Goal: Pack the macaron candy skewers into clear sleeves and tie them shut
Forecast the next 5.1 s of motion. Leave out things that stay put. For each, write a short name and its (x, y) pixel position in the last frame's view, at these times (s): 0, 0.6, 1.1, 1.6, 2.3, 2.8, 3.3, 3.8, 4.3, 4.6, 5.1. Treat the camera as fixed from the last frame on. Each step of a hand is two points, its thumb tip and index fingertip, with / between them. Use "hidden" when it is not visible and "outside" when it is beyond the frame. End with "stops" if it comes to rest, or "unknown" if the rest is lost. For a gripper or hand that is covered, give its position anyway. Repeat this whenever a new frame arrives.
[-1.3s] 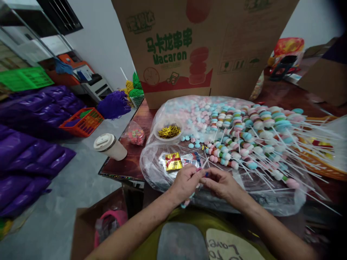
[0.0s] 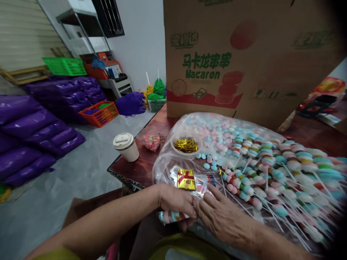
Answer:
sleeved macaron candy skewer: (173, 216) (161, 179) (174, 181) (158, 186) (179, 170) (171, 173) (212, 196) (226, 209) (224, 210) (223, 210) (223, 224)
gold twist tie: hidden hidden hidden hidden hidden (184, 149) (225, 176) (236, 187) (230, 192) (229, 194) (234, 204)
left hand: (201, 219)/(193, 225) (165, 171)/(168, 174) (178, 164)/(177, 164) (163, 171)/(162, 172) (182, 155)/(180, 154) (175, 160)/(174, 157) (221, 182)/(217, 174) (237, 192)/(225, 187) (235, 197)/(232, 198) (236, 196)/(230, 204) (235, 208)/(229, 194)
right hand: (203, 212)/(196, 209) (180, 143)/(181, 141) (199, 150)/(199, 155) (180, 142)/(181, 141) (185, 140)/(185, 142) (184, 149)/(182, 146) (227, 182)/(226, 174) (241, 201)/(241, 207) (232, 200)/(226, 192) (232, 197)/(242, 175) (235, 208)/(236, 218)

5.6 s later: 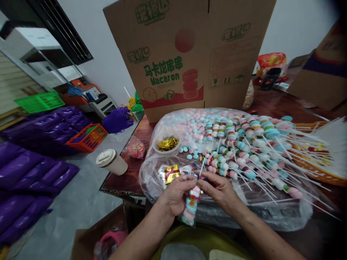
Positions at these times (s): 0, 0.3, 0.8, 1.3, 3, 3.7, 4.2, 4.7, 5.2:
sleeved macaron candy skewer: (192, 201) (192, 200) (193, 203) (207, 168) hidden hidden hidden hidden hidden
clear sleeve with colorful print: hidden hidden hidden hidden (190, 176) (182, 177) (190, 178) (192, 198) (202, 187)
gold twist tie packet: (172, 174) (172, 174) (172, 174) (172, 174) hidden (157, 171) (160, 177) stops
left hand: (199, 183)/(196, 183) (200, 181)/(197, 182) (205, 179)/(199, 180) (184, 166)/(200, 174) (190, 171)/(189, 173) (176, 187)/(181, 173) (186, 168)/(190, 167) (200, 193)/(197, 194) (201, 186)/(195, 191)
right hand: (198, 182)/(194, 177) (198, 181)/(202, 190) (203, 183)/(203, 190) (207, 181)/(209, 191) unknown

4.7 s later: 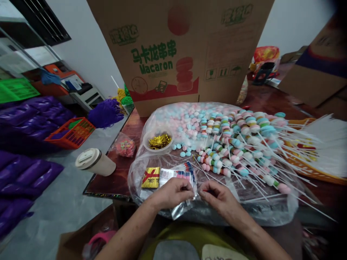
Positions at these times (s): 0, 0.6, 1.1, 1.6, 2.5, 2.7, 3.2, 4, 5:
pastel macaron candy skewer: hidden hidden hidden (235, 165) (223, 183) (224, 188) (222, 185) (210, 199) (182, 217)
clear sleeve with colorful print: (185, 201) (197, 189) (196, 186) (187, 183) (185, 186) (185, 183) (185, 183) (204, 199) (184, 214)
left hand: (194, 196)/(191, 196) (195, 189)/(190, 194) (195, 188)/(190, 194) (182, 185)/(187, 186) (184, 183)/(187, 192) (182, 178)/(184, 190) (184, 179)/(187, 192) (218, 224)/(207, 199) (193, 200)/(194, 205)
right hand: (201, 193)/(201, 195) (203, 190)/(204, 194) (205, 184)/(205, 190) (233, 168)/(228, 166) (274, 200)/(253, 192) (274, 211)/(254, 199) (268, 209)/(251, 200) unknown

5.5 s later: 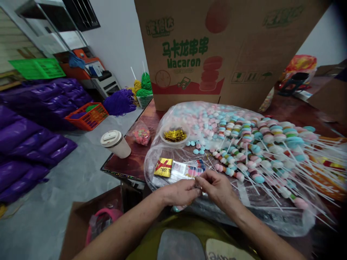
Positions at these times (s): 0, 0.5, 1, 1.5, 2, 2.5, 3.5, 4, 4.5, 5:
pastel macaron candy skewer: (183, 203) (174, 190) (165, 177) (158, 168) (160, 170) (178, 182) (190, 186) (200, 184) hidden hidden
clear sleeve with colorful print: (184, 201) (175, 188) (165, 176) (159, 166) (161, 168) (179, 180) (192, 187) (200, 183) hidden hidden
gold twist tie: hidden hidden hidden (181, 130) (168, 153) (183, 169) hidden hidden hidden hidden
right hand: (199, 176)/(200, 182) (190, 191)/(190, 198) (168, 134)/(170, 132) (178, 134)/(180, 133) (168, 151)/(173, 157) (181, 170)/(187, 177) (209, 186)/(206, 193) (203, 184)/(202, 195) unknown

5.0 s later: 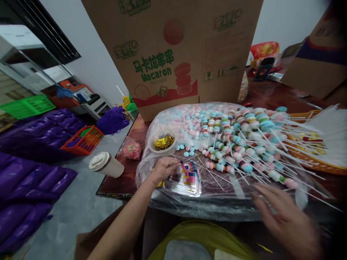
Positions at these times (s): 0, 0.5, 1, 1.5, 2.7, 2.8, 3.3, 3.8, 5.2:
pastel macaron candy skewer: hidden hidden hidden hidden hidden (216, 184) (212, 189) (210, 190) (203, 195)
clear sleeve with colorful print: (183, 171) (194, 180) (193, 189) (200, 186) (191, 186) (195, 185) (202, 188) (195, 192) (199, 195)
left hand: (181, 167)/(182, 169) (193, 186)/(191, 185) (196, 186)/(193, 189) (201, 190)/(197, 193) (187, 184)/(189, 188) (191, 184)/(191, 189) (223, 208)/(215, 196) (202, 213)/(193, 205) (202, 211)/(196, 202)

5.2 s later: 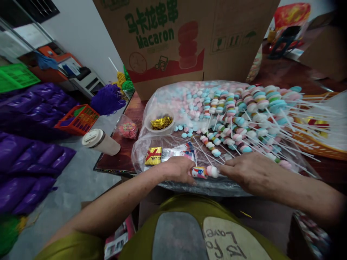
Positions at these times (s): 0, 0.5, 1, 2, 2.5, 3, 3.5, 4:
pastel macaron candy skewer: (200, 172) (198, 170) (194, 172) (180, 172) (165, 182) (166, 163) (137, 173) (141, 171)
clear sleeve with colorful print: (195, 172) (197, 170) (195, 172) (181, 170) (165, 181) (166, 162) (138, 172) (141, 169)
left hand: (197, 186)/(192, 178) (218, 189)/(211, 179) (200, 169)/(200, 173) (186, 158)/(188, 161) (176, 170)/(175, 177) (164, 166)/(168, 166) (137, 157)/(145, 161) (141, 155)/(147, 159)
right hand: (233, 169)/(230, 175) (225, 167)/(227, 172) (221, 159)/(226, 166) (186, 160)/(187, 164) (183, 160)/(173, 155) (170, 163)/(175, 174) (153, 125)/(154, 123) (158, 126)/(159, 123)

